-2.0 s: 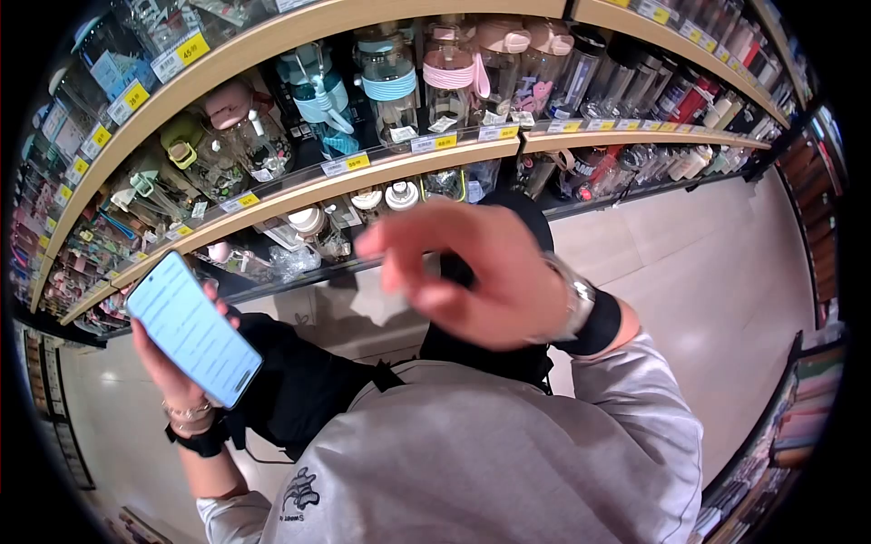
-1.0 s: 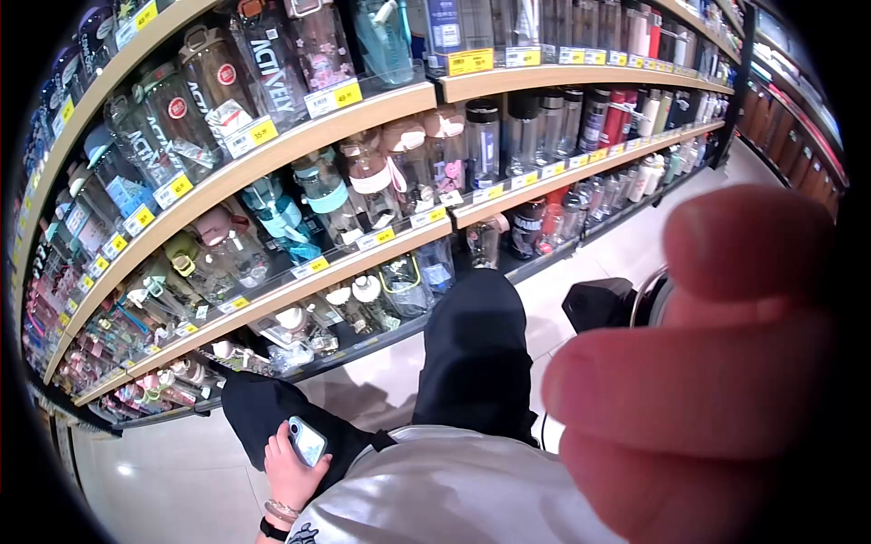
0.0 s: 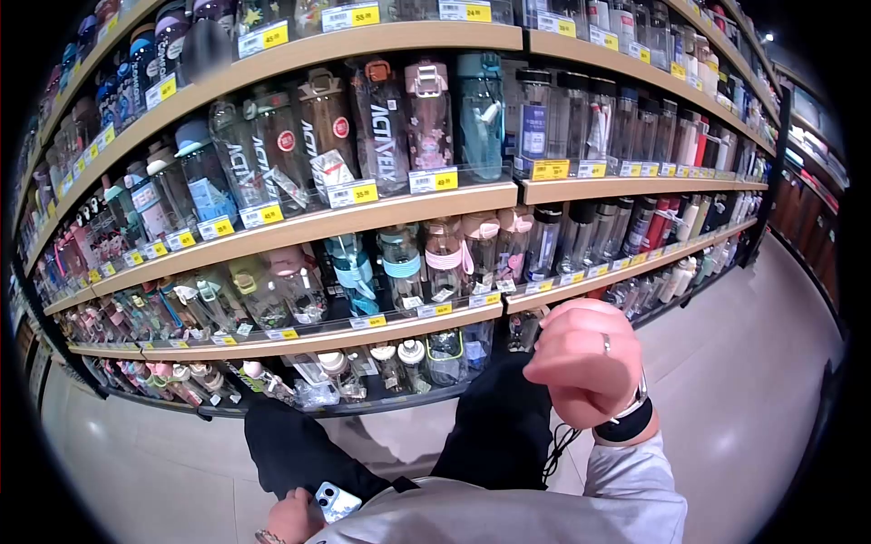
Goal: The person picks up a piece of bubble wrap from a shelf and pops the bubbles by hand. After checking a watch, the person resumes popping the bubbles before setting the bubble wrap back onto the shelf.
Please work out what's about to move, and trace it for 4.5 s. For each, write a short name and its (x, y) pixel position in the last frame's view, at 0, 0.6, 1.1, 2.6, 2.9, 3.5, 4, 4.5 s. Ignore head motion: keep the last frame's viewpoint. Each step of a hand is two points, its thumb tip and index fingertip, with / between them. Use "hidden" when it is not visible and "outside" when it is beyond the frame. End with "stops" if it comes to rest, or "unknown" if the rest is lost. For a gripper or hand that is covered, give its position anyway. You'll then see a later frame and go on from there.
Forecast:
smartphone with light patterned case: (331, 506) (321, 491) (321, 491) (321, 491) (321, 491) (321, 491) hidden hidden
left hand: (314, 509)/(307, 500) (265, 472)/(255, 444) (335, 425)/(336, 401) (294, 305)/(300, 272) (279, 291)/(285, 255) (250, 292)/(260, 255) (274, 335)/(279, 312) (348, 436)/(351, 417)
right hand: (550, 380)/(529, 369) (471, 286)/(462, 272) (433, 195)/(424, 170) (260, 479)/(261, 479) (274, 421)/(272, 427) (335, 344)/(336, 347) (351, 370)/(350, 363) (378, 415)/(374, 403)

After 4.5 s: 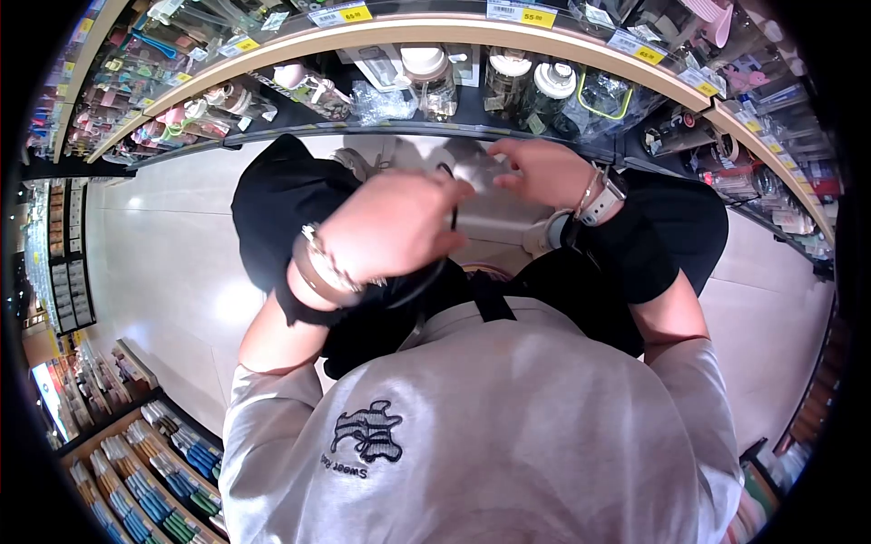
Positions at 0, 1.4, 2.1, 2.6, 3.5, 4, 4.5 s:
clear bubble wrap: (382, 103) (382, 103) (382, 103) (382, 103) (381, 103) (359, 84) (417, 70)
left hand: (454, 236)/(466, 195) (463, 251)/(466, 241) (467, 237)/(465, 233) (463, 233)/(455, 225) (373, 118)/(368, 121) (360, 91)/(352, 93) (408, 85)/(410, 76)
right hand: (500, 183)/(496, 156) (506, 135)/(505, 122) (489, 141)/(489, 124) (489, 144)/(488, 124) (453, 179)/(453, 168) (417, 144)/(416, 132) (433, 40)/outside

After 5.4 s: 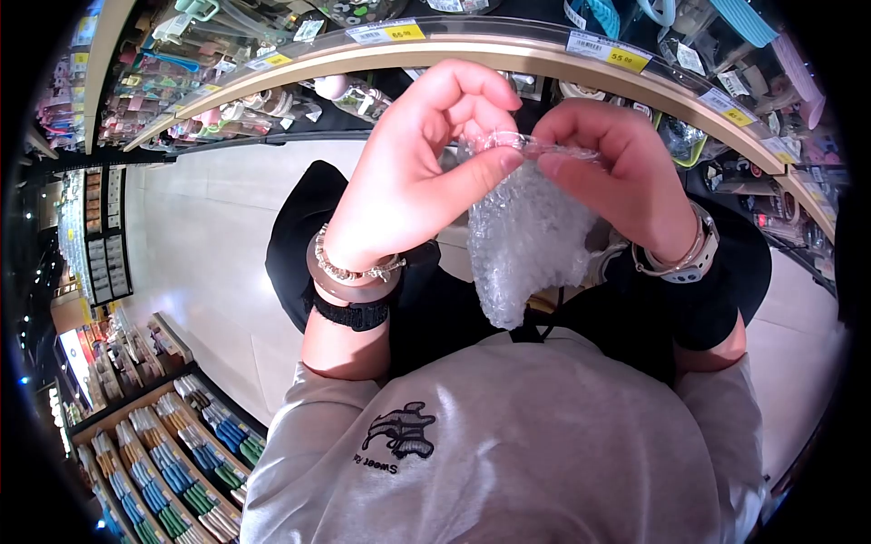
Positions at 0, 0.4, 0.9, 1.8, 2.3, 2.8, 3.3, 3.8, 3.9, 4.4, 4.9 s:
clear bubble wrap: (528, 226) (525, 226) (519, 216) (516, 218) (515, 203) (513, 197) (507, 213) (512, 214) (516, 214) (532, 203) (544, 179)
left hand: (519, 163)/(510, 103) (520, 155)/(509, 92) (508, 154)/(501, 88) (528, 162)/(513, 90) (524, 156)/(517, 88) (511, 153)/(502, 85) (500, 149)/(496, 79) unknown
right hand: (544, 162)/(538, 155) (537, 149)/(536, 150) (537, 138)/(535, 144) (545, 155)/(545, 144) (544, 150)/(546, 145) (563, 159)/(571, 150) (571, 167)/(569, 166) (567, 149)/(558, 145) (568, 153)/(560, 145) (582, 125)/(571, 120) (625, 101)/(620, 107)

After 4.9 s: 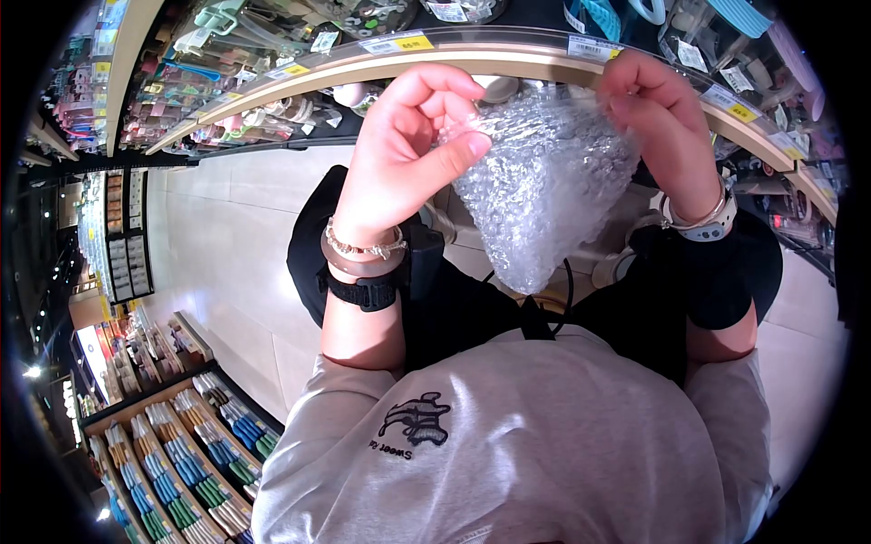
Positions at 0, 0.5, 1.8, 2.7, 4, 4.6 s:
clear bubble wrap: (540, 180) (516, 224) (533, 209) (543, 200) (566, 196) (548, 202)
left hand: (485, 149)/(477, 91) (529, 173)/(533, 127) (536, 180)/(525, 173) (530, 186)/(524, 177) (521, 165)/(514, 160) (538, 167)/(527, 165)
right hand: (614, 101)/(611, 107) (539, 182)/(547, 164) (552, 166)/(562, 159) (571, 176)/(576, 149) (573, 152)/(577, 149) (553, 168)/(561, 156)

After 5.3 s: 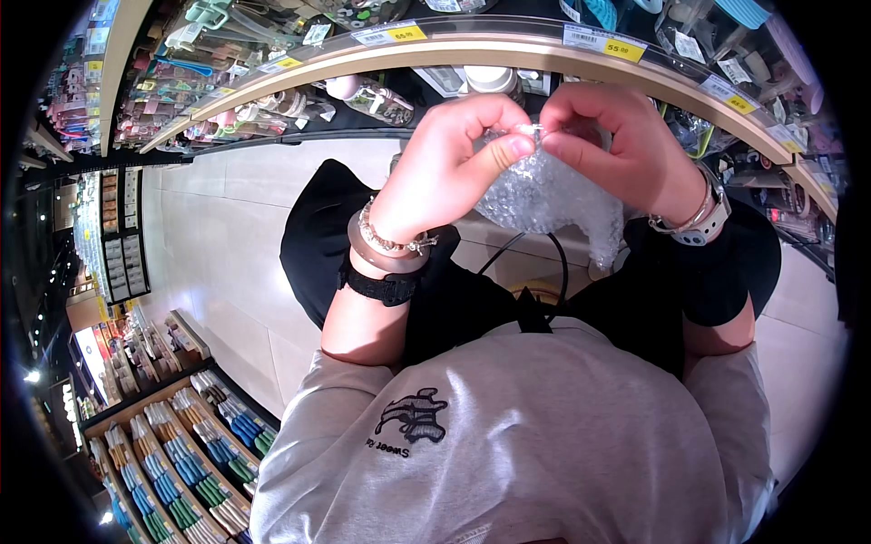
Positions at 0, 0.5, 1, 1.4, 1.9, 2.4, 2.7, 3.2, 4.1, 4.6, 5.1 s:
clear bubble wrap: (547, 192) (548, 195) (545, 189) (554, 186) (556, 175) (534, 153) (419, 140) (477, 172) (473, 175) (475, 170) (481, 203)
left hand: (535, 148)/(525, 144) (537, 157)/(539, 143) (528, 143)/(526, 134) (539, 133)/(533, 134) (525, 130)/(518, 126) (504, 104)/(502, 97) (559, 209)/(586, 199) (571, 265)/(592, 259) (582, 280)/(582, 266) (576, 300)/(580, 263) (453, 161)/(488, 141)
right hand: (551, 145)/(560, 140) (553, 137)/(561, 132) (554, 137)/(562, 134) (561, 130)/(567, 132) (552, 135)/(561, 129) (572, 100)/(569, 86) (461, 253)/(467, 254) (513, 283)/(519, 282) (498, 284)/(508, 292) (483, 277)/(497, 289) (505, 183)/(518, 175)

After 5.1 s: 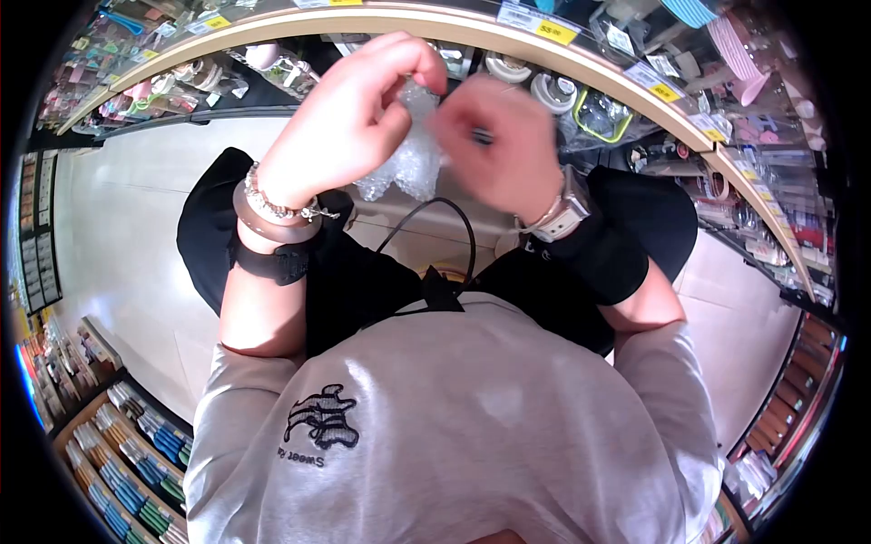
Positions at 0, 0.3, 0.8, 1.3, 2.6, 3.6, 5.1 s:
clear bubble wrap: (407, 152) (414, 158) (456, 128) (465, 147) (527, 123) (469, 141) (495, 141)
left hand: (381, 109)/(421, 89) (431, 116)/(447, 93) (441, 121)/(443, 95) (444, 108)/(436, 99) (435, 172)/(452, 150) (438, 120)/(429, 114) (414, 163)/(424, 157)
right hand: (433, 132)/(447, 125) (458, 118)/(438, 63) (481, 94)/(475, 94) (489, 85)/(484, 89) (468, 189)/(470, 181) (469, 105)/(467, 103) (456, 215)/(468, 216)

